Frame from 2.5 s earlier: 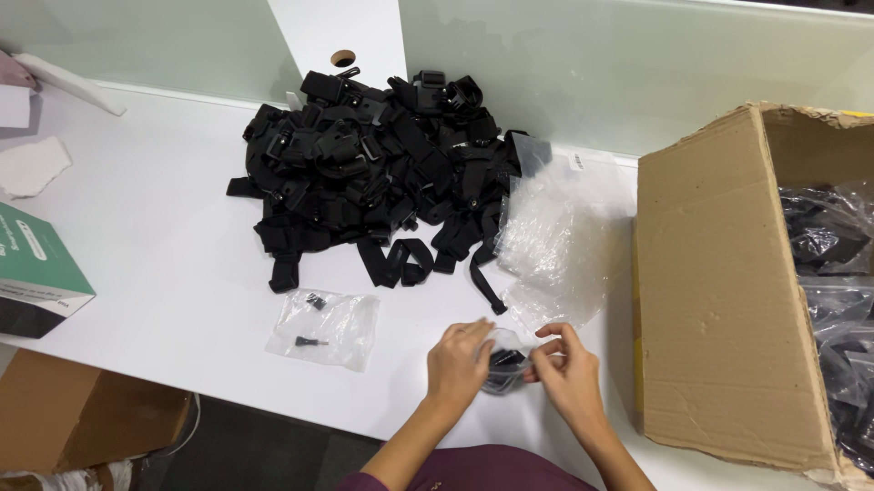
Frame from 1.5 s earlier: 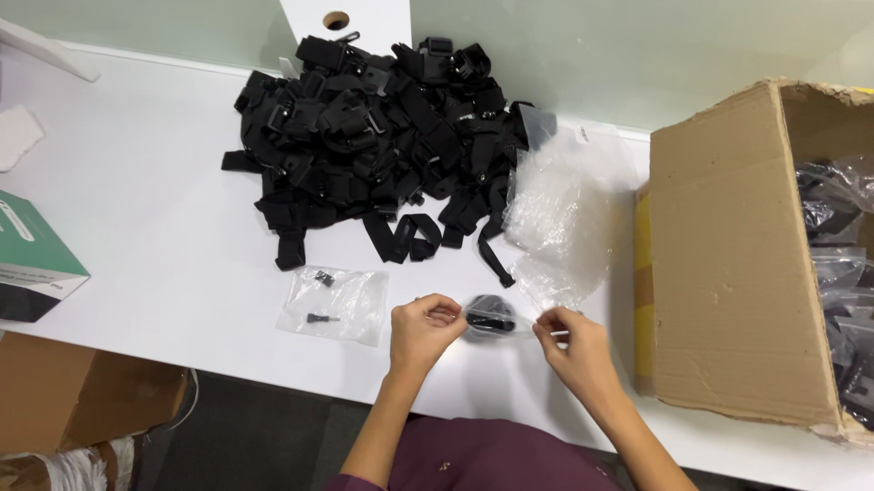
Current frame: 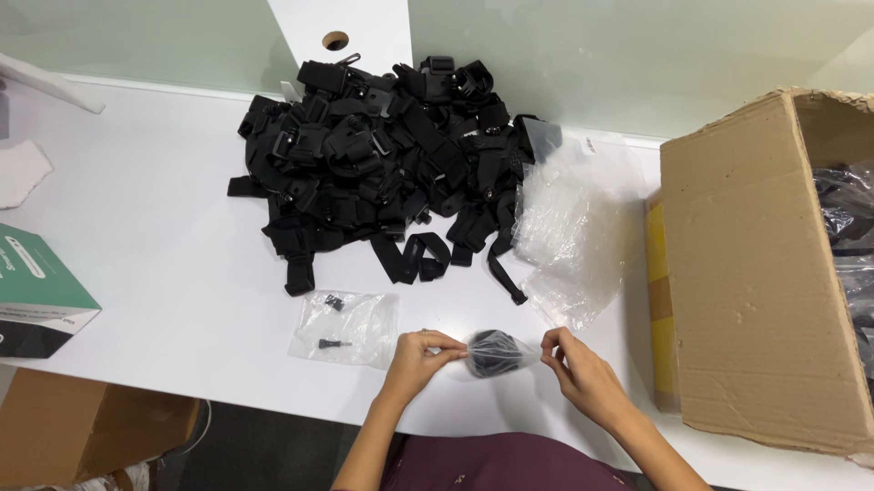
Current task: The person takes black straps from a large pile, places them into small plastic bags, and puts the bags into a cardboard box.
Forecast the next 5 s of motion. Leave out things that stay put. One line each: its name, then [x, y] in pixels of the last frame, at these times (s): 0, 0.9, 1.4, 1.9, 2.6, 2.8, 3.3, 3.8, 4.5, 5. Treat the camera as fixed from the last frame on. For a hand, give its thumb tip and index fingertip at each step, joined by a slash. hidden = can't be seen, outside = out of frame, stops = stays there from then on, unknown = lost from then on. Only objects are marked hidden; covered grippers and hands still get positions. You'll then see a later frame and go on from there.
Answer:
clear zip bag containing a black strap: [494, 353] [490, 359] [500, 364] [517, 366] [809, 400] outside outside outside [830, 202] [779, 199]
left hand: [465, 353]/[464, 349] [471, 351]/[462, 350] [486, 359]/[480, 356] [509, 360]/[510, 347] [748, 379]/[781, 371] outside outside [850, 261]/[866, 190] [845, 260]/[861, 192] outside
right hand: [543, 359]/[546, 346] [521, 363]/[524, 355] [522, 364]/[524, 359] [534, 371]/[538, 364] [766, 399]/[800, 402] outside outside outside [822, 187]/[807, 199] [765, 207]/[764, 165]

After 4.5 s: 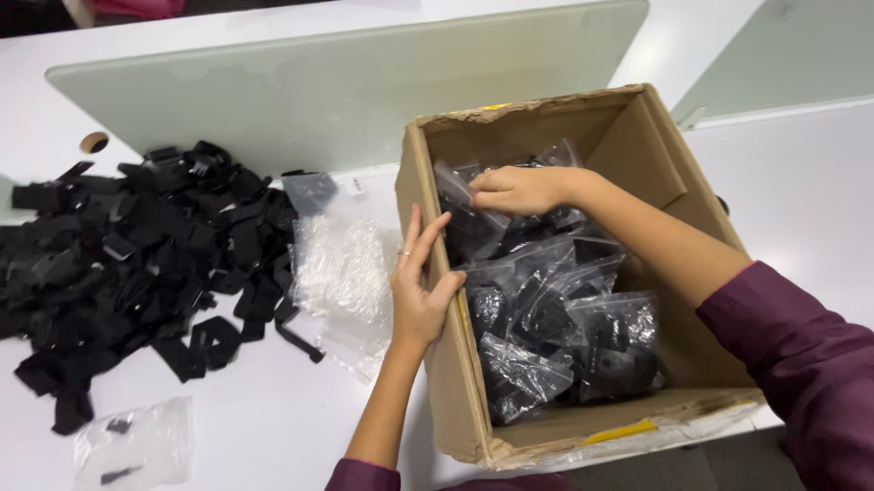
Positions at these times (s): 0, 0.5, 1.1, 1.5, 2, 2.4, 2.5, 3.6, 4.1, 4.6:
clear zip bag containing a black strap: [471, 218] [470, 214] [469, 221] [452, 228] [452, 228] hidden hidden hidden hidden hidden
small clear zip bag: [355, 337] [355, 337] [355, 337] [355, 337] [355, 337] [354, 330] [374, 332] [322, 392] [308, 382] [296, 403]
left hand: [456, 280]/[443, 218] [468, 272]/[449, 218] [491, 432]/[499, 389] [387, 489]/[397, 458] [229, 475]/[228, 463] [254, 398]/[251, 376] [254, 398]/[249, 377] [279, 410]/[282, 399] [270, 422]/[250, 416] [284, 429]/[251, 448]
right hand: [479, 201]/[486, 210] [478, 219]/[471, 181] [483, 224]/[470, 193] [483, 247]/[467, 208] [332, 382]/[335, 331] [312, 336]/[322, 291] [347, 327]/[352, 291] [298, 391]/[333, 346] [276, 442]/[282, 429] [303, 430]/[308, 425]

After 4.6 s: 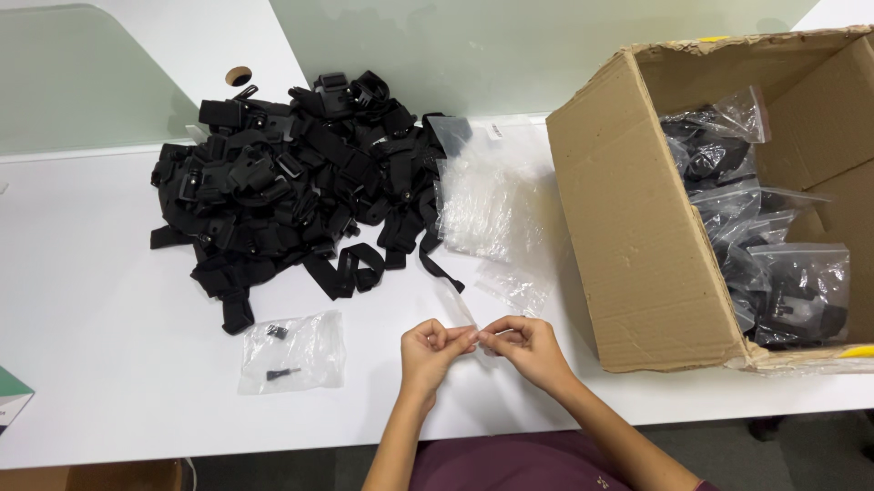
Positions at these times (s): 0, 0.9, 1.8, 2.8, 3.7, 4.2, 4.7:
small clear zip bag: [464, 316] [468, 320] [440, 327] [426, 313] stops
black strap with mount: [369, 90] [369, 90] [369, 90] [369, 90] [372, 110] [421, 309] [298, 369]
left hand: [471, 333]/[444, 346] [472, 342]/[465, 331] [435, 320]/[439, 303] [350, 228]/[337, 206] [361, 216]/[357, 197] [421, 300]/[421, 286] [262, 361]/[281, 350]
right hand: [485, 337]/[483, 336] [485, 337]/[476, 327] [476, 315]/[470, 299] [347, 172]/[353, 146] [367, 122]/[382, 101] [457, 283]/[430, 316] [369, 336]/[364, 332]

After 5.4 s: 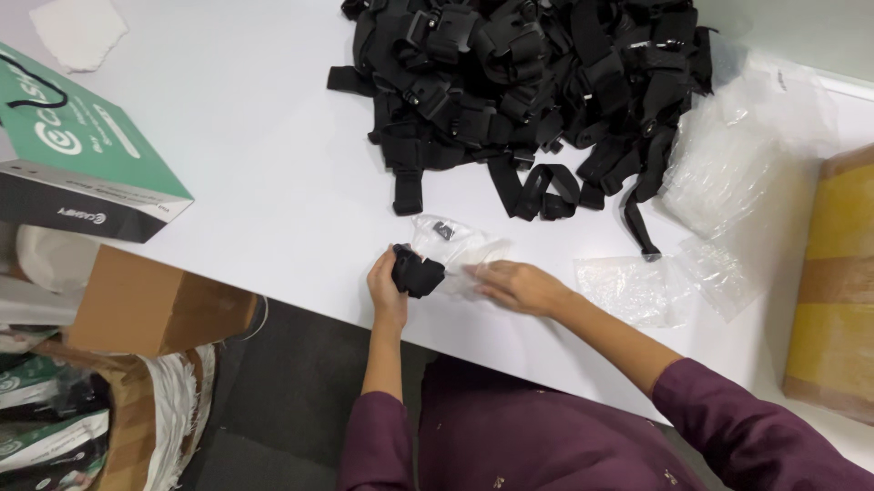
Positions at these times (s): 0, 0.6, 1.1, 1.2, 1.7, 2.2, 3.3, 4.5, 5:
black strap with mount: [417, 273] [421, 269] [424, 271] [427, 271] [427, 263] [548, 299] [717, 375] [723, 392] [672, 373]
clear bag of small hardware: [457, 252] [462, 250] [465, 262] [467, 263] [469, 296] stops
black thumb screw: hidden hidden hidden hidden [563, 309] [655, 317] [804, 355] [777, 375] [712, 346]
left hand: [389, 250]/[406, 246] [393, 249]/[409, 243] [396, 246]/[412, 244] [397, 245]/[413, 246] [395, 241]/[412, 247] [522, 260]/[538, 263] [714, 358]/[707, 331] [749, 375]/[744, 349] [694, 357]/[676, 329]
right hand: [480, 293]/[469, 272] [448, 285]/[444, 274] [461, 291]/[453, 276] [457, 296]/[456, 283] [581, 326]/[573, 297] [651, 346]/[653, 308] [759, 359]/[780, 324] [763, 386]/[758, 356] [724, 351]/[703, 324]

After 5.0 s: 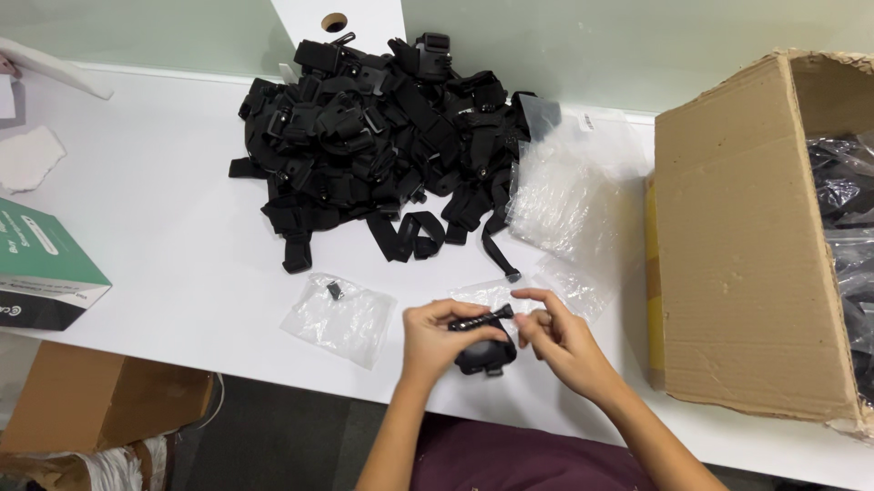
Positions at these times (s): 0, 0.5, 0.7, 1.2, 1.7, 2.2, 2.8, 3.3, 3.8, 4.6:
black thumb screw: [494, 315] [496, 320] [499, 321] [500, 311] [507, 312] [513, 315] [515, 320] [516, 344] [514, 357] hidden
left hand: [498, 331]/[486, 312] [493, 346]/[489, 321] [487, 340]/[485, 317] [484, 319]/[486, 303] [488, 321]/[488, 301] [493, 323]/[492, 304] [500, 331]/[498, 311] [500, 348]/[502, 328] [503, 363]/[502, 342] [466, 338]/[463, 339]
right hand: [526, 324]/[517, 309] [513, 313]/[515, 316] [518, 311]/[515, 321] [521, 312]/[514, 289] [523, 329]/[525, 296] [531, 307]/[523, 322] [531, 304]/[530, 340] [530, 325]/[550, 363] [524, 346]/[537, 378] [497, 355]/[517, 381]

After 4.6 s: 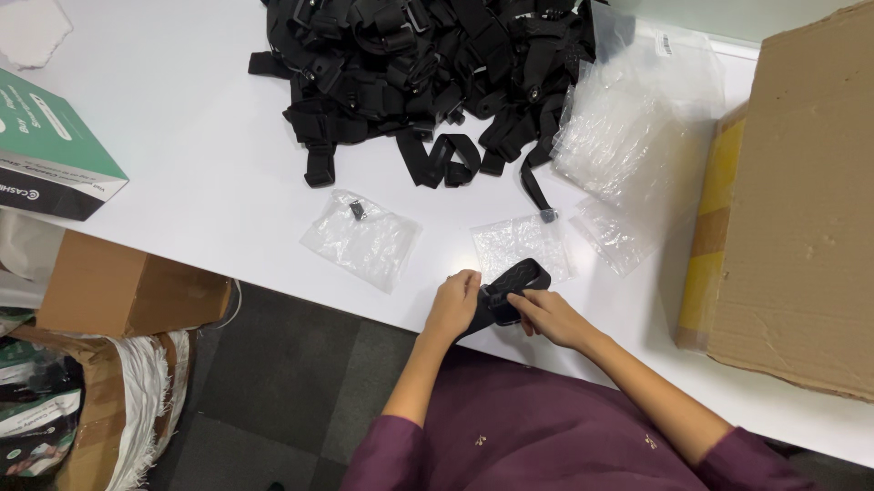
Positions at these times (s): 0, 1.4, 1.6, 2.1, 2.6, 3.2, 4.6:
small clear zip bag: [519, 248] [519, 248] [519, 248] [519, 248] [519, 248] [545, 243] [528, 293]
black strap with mount: [503, 297] [533, 294] [533, 289] [535, 292] [541, 301] [607, 299] [560, 269]
left hand: [480, 275]/[476, 276] [479, 277]/[502, 284] [477, 263]/[489, 261] [519, 304]/[517, 279] [530, 294]/[528, 294] [560, 295]/[530, 204] [552, 295]/[538, 247]
right hand: [512, 296]/[529, 323] [548, 296]/[547, 276] [555, 284]/[542, 275] [578, 268]/[557, 254] [551, 314]/[541, 276] [609, 305]/[625, 282] [555, 282]/[563, 252]

